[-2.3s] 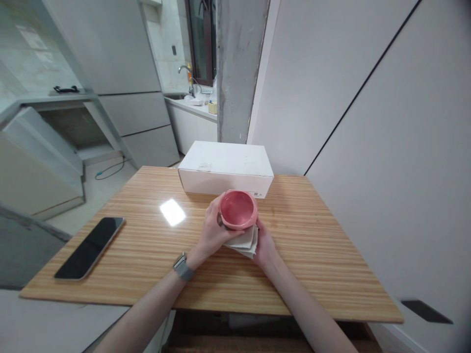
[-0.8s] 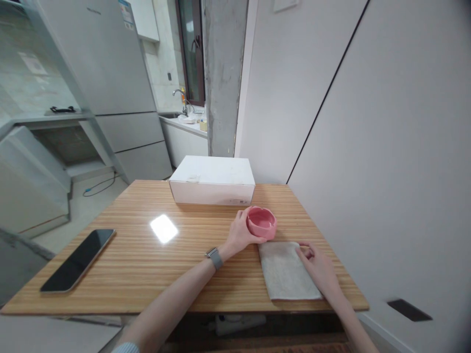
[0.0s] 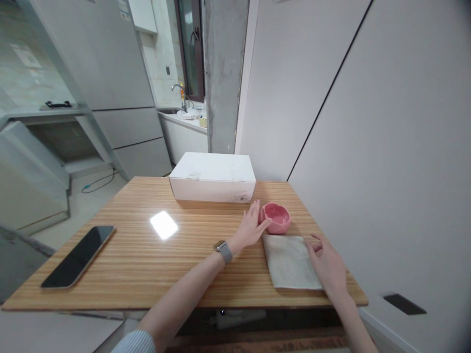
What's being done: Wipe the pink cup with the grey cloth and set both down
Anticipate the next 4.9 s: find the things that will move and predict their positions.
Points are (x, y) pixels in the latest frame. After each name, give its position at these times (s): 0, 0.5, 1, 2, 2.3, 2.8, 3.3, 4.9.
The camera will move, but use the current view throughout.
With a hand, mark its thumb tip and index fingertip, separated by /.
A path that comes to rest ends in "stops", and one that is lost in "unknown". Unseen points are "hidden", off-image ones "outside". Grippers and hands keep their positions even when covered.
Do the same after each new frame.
pink cup: (276, 218) (273, 217) (273, 217) (273, 217) (273, 217) (273, 217) (273, 217) (172, 205)
left hand: (271, 223)/(261, 202) (213, 257)/(213, 263) (208, 261)/(206, 273) (209, 264)/(206, 276) (209, 264)/(206, 276) (208, 262)/(205, 276) (211, 252)/(204, 273) (183, 209)/(166, 198)
right hand: (308, 241)/(311, 236) (231, 260)/(230, 268) (223, 265)/(226, 274) (224, 266)/(225, 273) (224, 266)/(226, 274) (224, 266)/(226, 276) (225, 265)/(226, 276) (228, 263)/(229, 275)

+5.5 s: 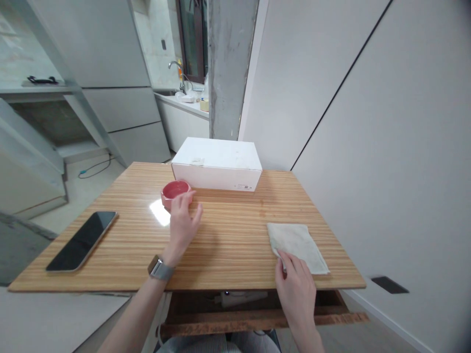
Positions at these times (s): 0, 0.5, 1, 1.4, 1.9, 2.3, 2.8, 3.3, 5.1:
pink cup: (176, 193) (176, 193) (176, 193) (176, 193) (176, 193) (176, 193) (176, 193) (176, 193) (213, 195)
grey cloth: (297, 247) (253, 260) (160, 251) (154, 249) stops
left hand: (203, 206)/(198, 194) (238, 259)/(241, 253) (148, 249)/(148, 239) (203, 242)/(203, 246) (216, 247)/(214, 254) (216, 247)/(213, 254) (216, 247)/(214, 254) (216, 247)/(215, 253) (223, 201)/(213, 180)
right hand: (279, 261)/(279, 252) (242, 285)/(236, 274) (270, 264)/(266, 257) (245, 242)/(245, 248) (238, 244)/(240, 254) stops

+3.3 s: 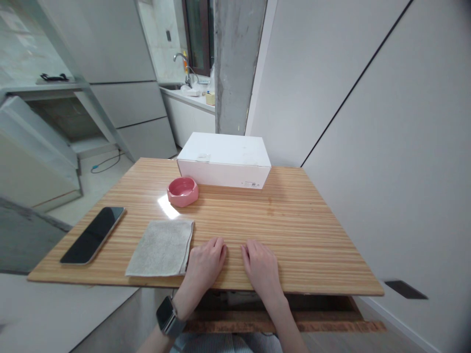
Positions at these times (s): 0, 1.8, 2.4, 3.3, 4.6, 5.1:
pink cup: (183, 191) (219, 192) (230, 198) (227, 199) (233, 199) (236, 205)
grey cloth: (162, 247) (162, 247) (162, 247) (176, 249) (267, 203) (257, 191)
left hand: (223, 246)/(220, 251) (229, 199)/(219, 177) (237, 207)/(221, 176) (179, 261)/(186, 249) (241, 216)/(230, 183) (224, 192)/(237, 193)
right hand: (244, 246)/(246, 254) (246, 245)/(246, 256) (245, 246)/(246, 257) (245, 250)/(240, 264) (272, 197)/(267, 195) (259, 192)/(250, 188)

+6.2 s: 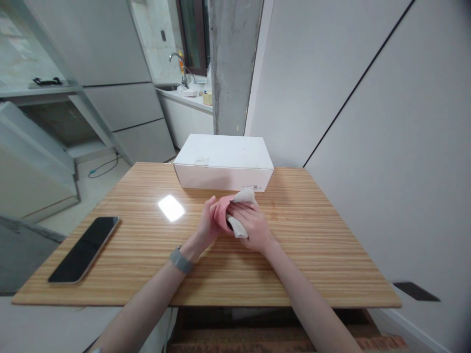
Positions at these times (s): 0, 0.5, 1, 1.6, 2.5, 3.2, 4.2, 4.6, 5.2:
pink cup: (223, 214) (222, 225) (227, 212) (220, 227) hidden (220, 223) (233, 217) (218, 230) (233, 217)
grey cloth: (241, 212) (236, 217) (245, 210) (236, 221) (238, 230) (237, 231) (250, 222) (236, 231) (249, 222)
right hand: (234, 231)/(224, 210) (231, 238)/(221, 218) (236, 228)/(227, 210) (231, 240)/(220, 223) (232, 247)/(221, 229) (229, 248)/(222, 232) (240, 237)/(232, 223) (227, 250)/(220, 237) (240, 238)/(233, 223)

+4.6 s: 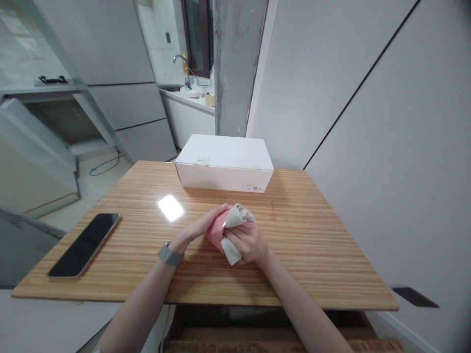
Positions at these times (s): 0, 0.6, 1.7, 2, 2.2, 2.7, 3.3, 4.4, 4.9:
pink cup: (217, 228) (232, 216) (234, 214) (218, 224) (217, 230) (234, 213) (223, 229) (230, 219) (231, 218)
grey cloth: (235, 230) (248, 221) (250, 218) (234, 233) (236, 233) (252, 218) (239, 231) (245, 223) (246, 224)
left hand: (229, 204)/(238, 211) (228, 205)/(237, 208) (228, 207)/(240, 205) (220, 198)/(233, 212) (229, 206)/(238, 216) (231, 210)/(240, 206) (230, 208)/(240, 211) (232, 210)/(238, 213) (235, 214)/(240, 211)
right hand: (225, 249)/(220, 236) (239, 237)/(232, 222) (241, 233)/(234, 222) (225, 248)/(219, 235) (227, 250)/(220, 237) (241, 234)/(233, 219) (230, 247)/(225, 237) (237, 238)/(229, 227) (237, 239)/(229, 227)

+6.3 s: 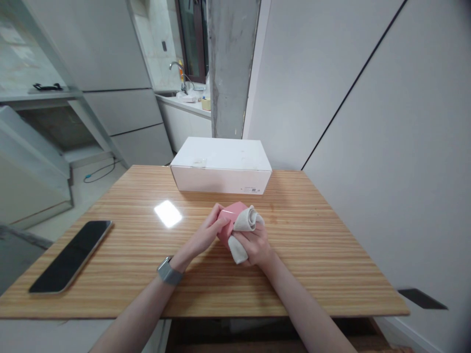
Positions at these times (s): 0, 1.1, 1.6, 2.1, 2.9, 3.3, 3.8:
pink cup: (230, 222) (226, 226) (238, 219) (225, 230) (230, 224) (233, 221) (230, 225)
grey cloth: (242, 231) (243, 236) (255, 220) (243, 233) (239, 236) (249, 226) (248, 228)
left hand: (230, 217)/(227, 220) (221, 206)/(224, 219) (233, 216)/(240, 212) (230, 211)/(236, 215) unknown
right hand: (234, 250)/(228, 238) (234, 255)/(226, 241) (247, 236)/(238, 225) (234, 254)/(226, 238) (230, 255)/(224, 243) (240, 244)/(234, 235) (239, 245)/(232, 237)

